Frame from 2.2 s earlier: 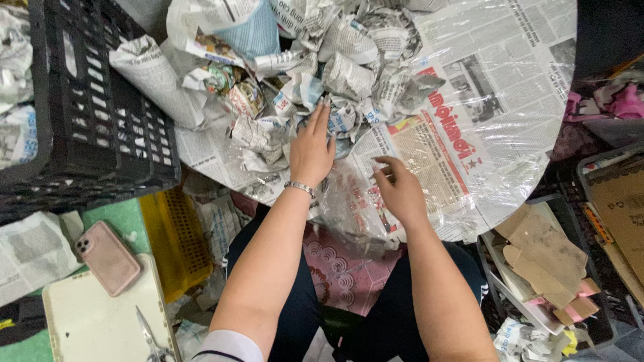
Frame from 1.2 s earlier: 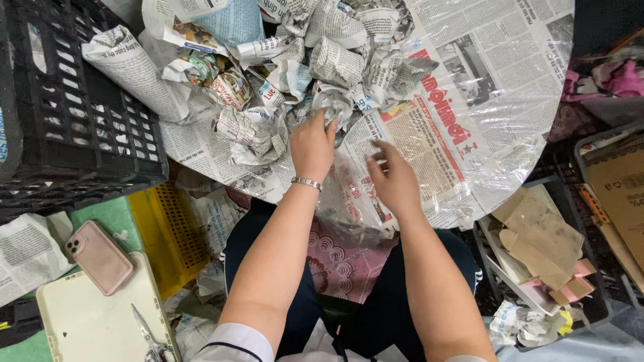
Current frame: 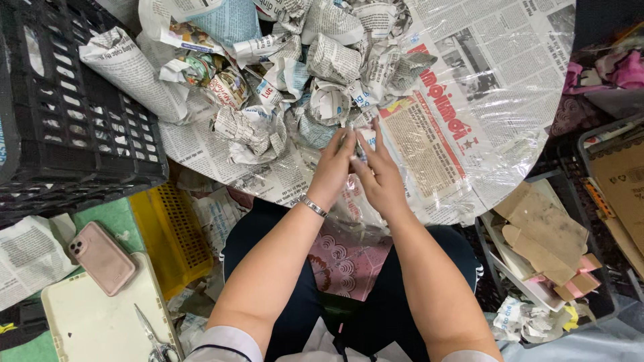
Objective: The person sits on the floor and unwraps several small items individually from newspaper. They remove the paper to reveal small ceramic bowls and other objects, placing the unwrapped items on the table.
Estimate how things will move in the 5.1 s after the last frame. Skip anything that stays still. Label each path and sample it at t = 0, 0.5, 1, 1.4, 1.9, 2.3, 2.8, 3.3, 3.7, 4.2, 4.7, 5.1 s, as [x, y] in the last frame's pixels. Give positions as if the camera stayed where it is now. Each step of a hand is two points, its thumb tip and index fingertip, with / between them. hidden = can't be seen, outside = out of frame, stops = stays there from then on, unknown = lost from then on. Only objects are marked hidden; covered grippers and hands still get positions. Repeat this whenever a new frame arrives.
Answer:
newspaper sheet with blue print: [358, 146] [381, 147] [366, 148] [353, 138] [387, 150] [392, 140] [337, 98] [291, 91] [325, 98] [355, 135] [355, 148] [375, 153]
small blue square ceramic dish: hidden hidden hidden hidden hidden hidden [368, 159] [357, 177] [359, 179] [362, 181] stops
left hand: [350, 136]/[356, 134] [377, 159]/[370, 131] [351, 140]/[361, 129] [342, 139]/[344, 118] [372, 172]/[372, 138] [377, 170]/[379, 150] [339, 125]/[349, 135] [312, 118]/[320, 116] [335, 123]/[342, 121] [362, 149]/[359, 162] [351, 137]/[352, 137] [362, 161]/[365, 158]
right hand: [354, 163]/[357, 135] [405, 137]/[393, 127] [390, 140]/[381, 133] [370, 156]/[368, 133] [416, 138]/[415, 130] [415, 137]/[433, 113] [368, 149]/[369, 140] [351, 177]/[364, 168] [351, 191]/[366, 180] [384, 177]/[368, 161] [372, 181]/[375, 176] [386, 153]/[388, 146]

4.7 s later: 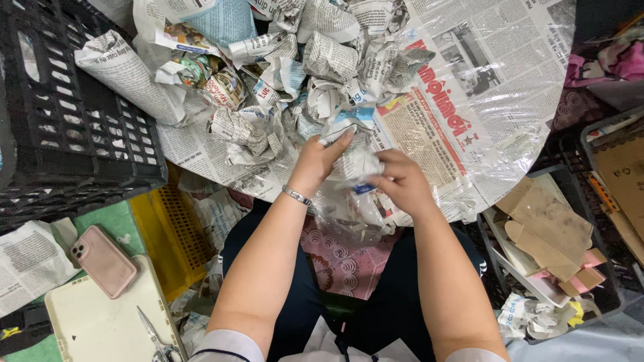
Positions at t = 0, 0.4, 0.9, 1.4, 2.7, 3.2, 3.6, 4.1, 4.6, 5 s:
newspaper sheet with blue print: [352, 149] [372, 153] [388, 133] [401, 140] [365, 144] [370, 163] [373, 177] outside hidden hidden
left hand: [348, 138]/[349, 138] [360, 161]/[362, 158] [363, 150]/[356, 118] [379, 174]/[358, 180] [361, 156]/[358, 150] [359, 159]/[351, 163] [370, 170]/[347, 177] [311, 129]/[312, 129] [337, 139]/[331, 118] [338, 134]/[338, 118]
right hand: [370, 181]/[372, 176] [383, 153]/[384, 146] [396, 141]/[401, 125] [426, 128]/[419, 131] [388, 163]/[370, 154] [379, 159]/[381, 151] [388, 180]/[389, 183] [380, 166]/[403, 134] [371, 166]/[377, 140] [367, 169]/[367, 144]

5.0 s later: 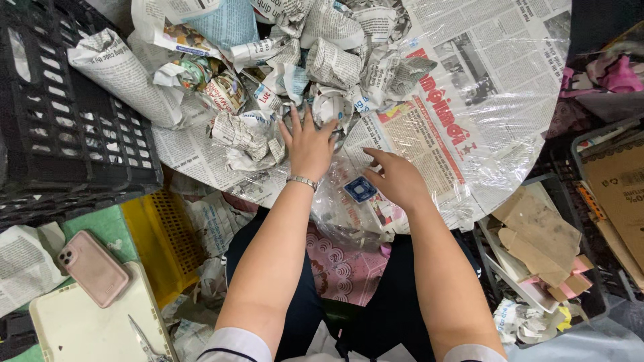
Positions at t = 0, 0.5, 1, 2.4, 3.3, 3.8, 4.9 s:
newspaper sheet with blue print: hidden hidden hidden outside [453, 63] [420, 65] outside
small newspaper-wrapped bowl: [331, 108] [336, 116] [371, 148] [303, 45] [355, 61] [357, 57] [317, 59]
crumpled gray newspaper piece: [412, 74] [412, 74] [412, 74] [412, 74] [412, 74] [436, 46] outside
left hand: [335, 137]/[335, 121] [342, 131]/[326, 109] [370, 155]/[347, 112] [305, 108]/[317, 100] [326, 106]/[327, 108] [329, 108]/[331, 107] [285, 103]/[291, 99]
right hand: [364, 173]/[364, 148] [371, 156]/[382, 126] [393, 143]/[392, 126] [400, 24]/[424, 6] [458, 93]/[469, 77] [405, 82]/[430, 76] [438, 65]/[489, 13]

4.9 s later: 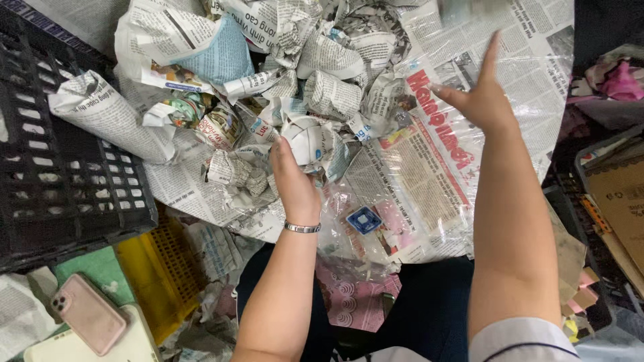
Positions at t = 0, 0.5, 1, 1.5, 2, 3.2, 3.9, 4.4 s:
newspaper sheet with blue print: [465, 10] [361, 20] stops
small newspaper-wrapped bowl: [307, 143] [363, 168] [381, 182] [379, 184] [332, 160] [312, 151] [383, 223] [396, 211]
crumpled gray newspaper piece: [491, 8] hidden hidden hidden hidden [240, 176] stops
left hand: [277, 144]/[284, 133] [337, 149]/[341, 143] [371, 172]/[368, 171] [369, 173]/[367, 169] [298, 157]/[305, 143] [278, 146]/[278, 140] [324, 258]/[310, 225] [263, 248]/[253, 237]
right hand: [437, 94]/[491, 40] [396, 200]/[413, 162] [390, 191]/[401, 163] [400, 179]/[397, 159] [385, 101]/[403, 68] [396, 187]/[430, 146] [404, 204]/[391, 184] [418, 197]/[405, 178]

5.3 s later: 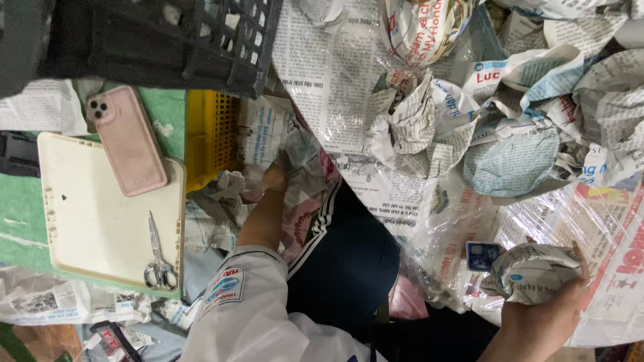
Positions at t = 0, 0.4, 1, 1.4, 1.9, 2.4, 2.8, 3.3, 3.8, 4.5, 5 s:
newspaper sheet with blue print: [264, 133] [264, 133] [239, 127] [242, 134] [267, 138] [286, 126] [286, 121] [289, 124] [283, 130] [277, 125] [279, 119]
small newspaper-wrapped bowl: [536, 274] [528, 271] [516, 261] [513, 260] [522, 258] [525, 261] [526, 258] [523, 256] [530, 263] [533, 232] [525, 209]
crumpled gray newspaper piece: [302, 161] [295, 182] [290, 147] [290, 147] [290, 147] [290, 147] [322, 150] [320, 154] [311, 152] [299, 148] [299, 148]
left hand: [283, 161]/[282, 139] [292, 161]/[293, 150] [246, 132]/[239, 150] [245, 141]/[235, 160] [274, 149]/[259, 164] [303, 131]/[288, 133] [311, 124]/[311, 136] [325, 162]/[319, 147] [287, 119]/[275, 103] [284, 113]/[272, 100] [289, 140]/[276, 132]
right hand: [581, 287]/[574, 252] [571, 283]/[568, 252] [556, 269]/[550, 243] [554, 271]/[548, 248] [540, 261]/[555, 245] [570, 280]/[562, 253] [566, 271]/[558, 249] [565, 272]/[557, 249] [574, 275]/[565, 253] [569, 236]/[565, 228] [570, 219]/[588, 209]

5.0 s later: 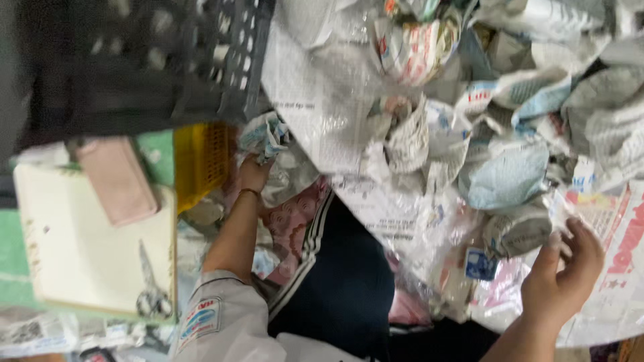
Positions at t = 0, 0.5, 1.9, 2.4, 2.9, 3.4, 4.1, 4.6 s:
newspaper sheet with blue print: [264, 137] [421, 313] outside outside [611, 227] [600, 317] outside outside
left hand: [275, 156]/[261, 148] [368, 288]/[375, 276] [471, 159]/[505, 153] [541, 189]/[555, 187] [566, 297]/outside [530, 268]/[546, 218] [528, 172]/[539, 147] [560, 245]/[565, 213]
right hand: [554, 238]/[571, 229] outside/[548, 303] outside [572, 275]/outside [601, 291]/[624, 259] outside [582, 296]/outside [498, 291]/[563, 262]

